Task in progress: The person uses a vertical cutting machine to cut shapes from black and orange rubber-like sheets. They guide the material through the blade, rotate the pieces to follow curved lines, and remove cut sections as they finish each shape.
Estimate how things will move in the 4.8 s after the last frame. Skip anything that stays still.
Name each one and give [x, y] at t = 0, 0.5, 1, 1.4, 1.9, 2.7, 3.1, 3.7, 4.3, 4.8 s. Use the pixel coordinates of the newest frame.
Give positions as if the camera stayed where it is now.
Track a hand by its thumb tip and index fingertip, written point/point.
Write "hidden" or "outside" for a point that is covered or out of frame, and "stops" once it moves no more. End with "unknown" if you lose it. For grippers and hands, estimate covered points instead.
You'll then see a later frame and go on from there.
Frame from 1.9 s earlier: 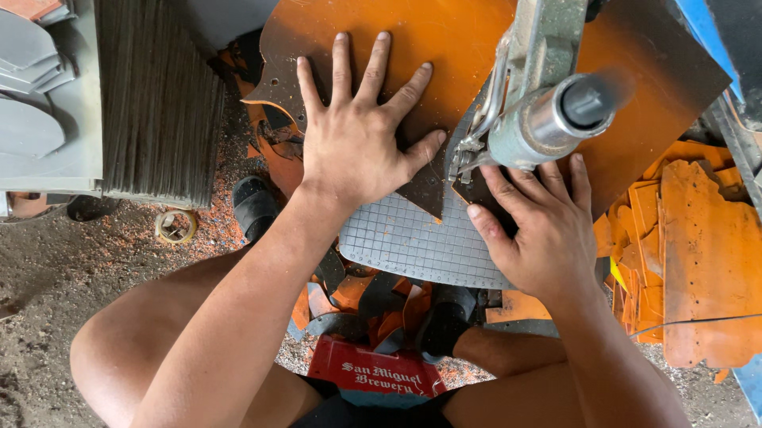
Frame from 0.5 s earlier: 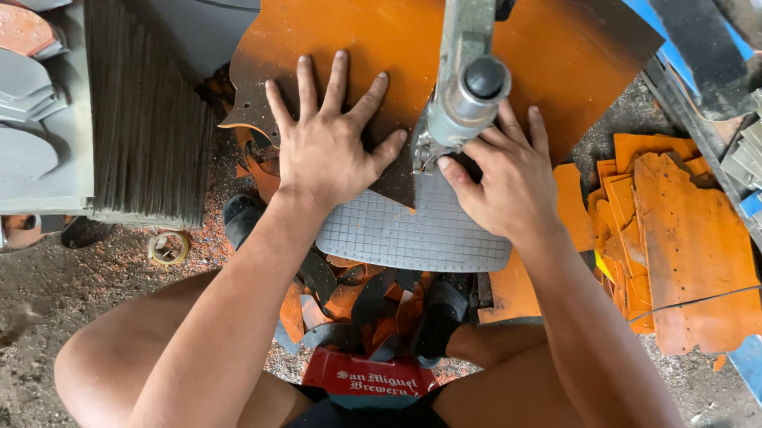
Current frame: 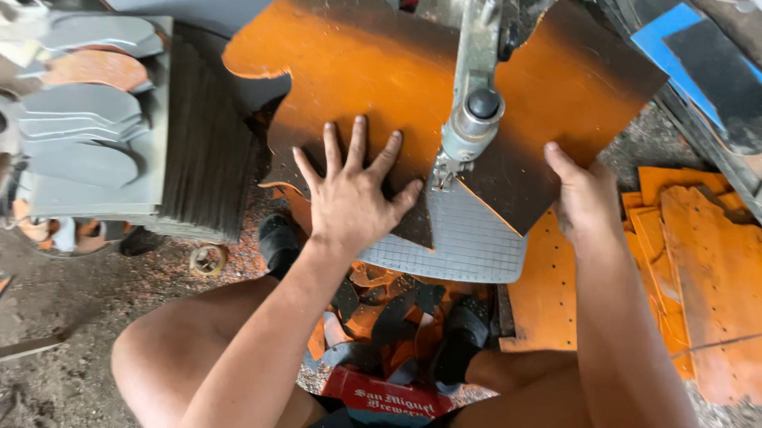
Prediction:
large orange and black rubber sheet: [351, 101] [339, 137] [333, 159] [322, 186] [357, 282] [513, 296] [537, 275] [535, 263] [526, 269] [495, 277]
medium orange and black rubber panel: [560, 113] [673, 208] [560, 238] stops
left hand: [419, 185]/[395, 132] [413, 227]/[383, 174] [405, 239]/[383, 195] [269, 249]/[244, 226] [428, 366]/[436, 351] [419, 307]/[416, 265] [461, 297]/[446, 268] [468, 287]/[451, 260] [443, 278]/[436, 261] [397, 258]/[416, 223]
right hand: [556, 143]/[563, 133] [699, 213]/[705, 221] [453, 320]/[448, 282] [472, 298]/[455, 277] [424, 299]/[449, 237] [489, 265]/[480, 209] [488, 249]/[472, 180] [495, 236]/[493, 177] [484, 234]/[489, 175] [465, 236]/[485, 177]

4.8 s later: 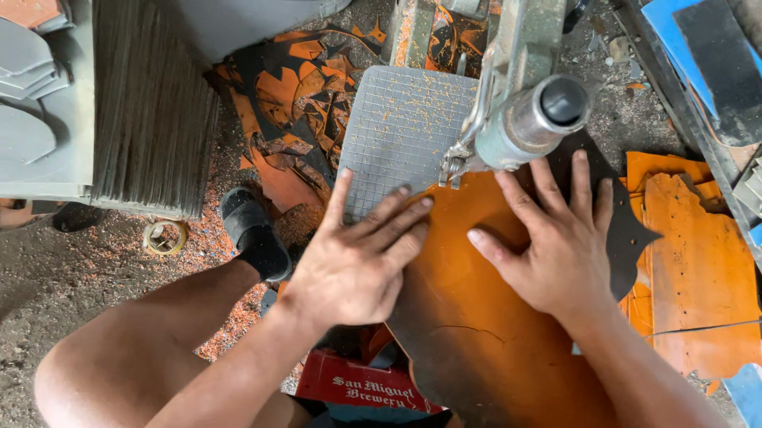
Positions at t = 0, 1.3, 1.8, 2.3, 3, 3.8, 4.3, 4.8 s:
large orange and black rubber sheet: [506, 291] [479, 279] [470, 265] [459, 270] [361, 230] [353, 191] [346, 195] [347, 180]
left hand: [394, 264]/[418, 224] [378, 342]/[386, 330] [364, 320]/[371, 315] [341, 297]/[349, 303] [451, 369]/[384, 281] [439, 351]/[384, 253] [457, 345]/[400, 246] [458, 332]/[406, 234]
right hand: [472, 239]/[499, 172] [510, 301]/[527, 265] [502, 297]/[521, 265] [493, 311]/[511, 270] [511, 302]/[529, 251] [505, 338]/[484, 307] [521, 323]/[500, 297] [511, 313]/[501, 285]

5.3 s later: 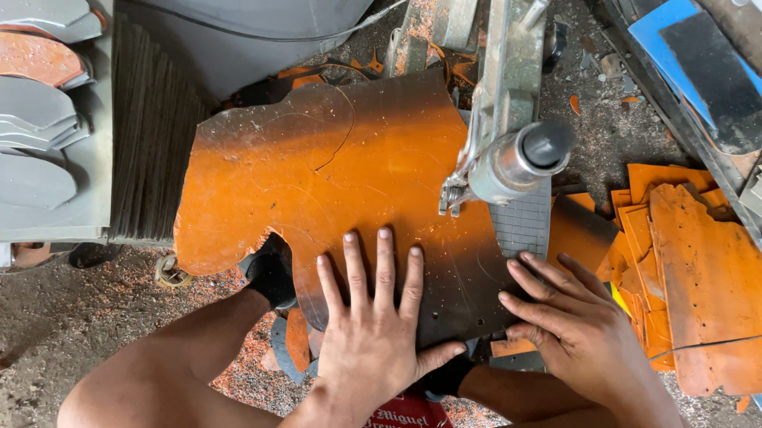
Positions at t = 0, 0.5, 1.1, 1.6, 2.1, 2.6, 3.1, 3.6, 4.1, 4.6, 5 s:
large orange and black rubber sheet: [351, 202] [351, 185] [363, 160] [374, 141] [384, 124] [390, 110] [398, 96] [403, 89] [411, 81] [421, 70] [434, 62]
left hand: [462, 347]/[412, 249] [459, 335]/[414, 233] [447, 318]/[416, 215] [434, 307]/[415, 197] [426, 296]/[417, 187] [424, 286]/[419, 179] [421, 278]/[423, 171] [423, 264]/[425, 162] [423, 255]/[428, 153] [422, 245]/[436, 142] [418, 237]/[441, 134]
right hand: [513, 329]/[505, 297] [506, 318]/[502, 286] [496, 314]/[496, 281] [481, 312]/[488, 278] [473, 305]/[483, 272] [469, 300]/[481, 266] [469, 289]/[481, 256] [468, 278]/[480, 245] [467, 268]/[482, 234] [466, 259]/[481, 227] [461, 254]/[482, 225]

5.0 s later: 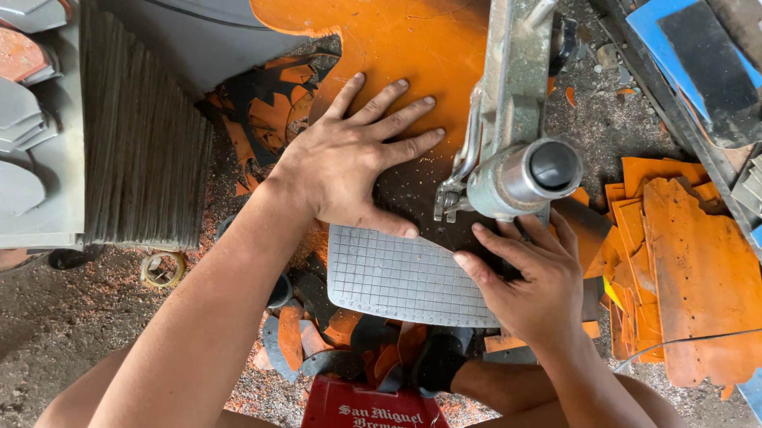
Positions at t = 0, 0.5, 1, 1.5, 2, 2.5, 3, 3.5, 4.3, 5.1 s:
large orange and black rubber sheet: [429, 57] [444, 47] [449, 43] [425, 40] [382, 27] [335, 50] [339, 56] [315, 123] [318, 128] [302, 169]
small orange and black rubber cutout: hidden hidden hidden hidden hidden [480, 237] [486, 235] [481, 226] [478, 223] [475, 222]
left hand: [413, 243]/[436, 133] [406, 234]/[446, 120] [405, 224]/[453, 106] [409, 217]/[428, 89] [415, 202]/[405, 75] [395, 198]/[388, 121] [423, 138]/[429, 91] [397, 246]/[408, 183] [426, 224]/[419, 157] [413, 270]/[395, 200]
right hand: [457, 259]/[479, 230] [450, 256]/[476, 230] [450, 247]/[474, 222] [459, 230]/[472, 204] [465, 204]/[474, 185] [484, 285]/[492, 250] [489, 313]/[474, 199] [487, 285]/[477, 188] [483, 276]/[484, 194] [464, 277]/[478, 195]

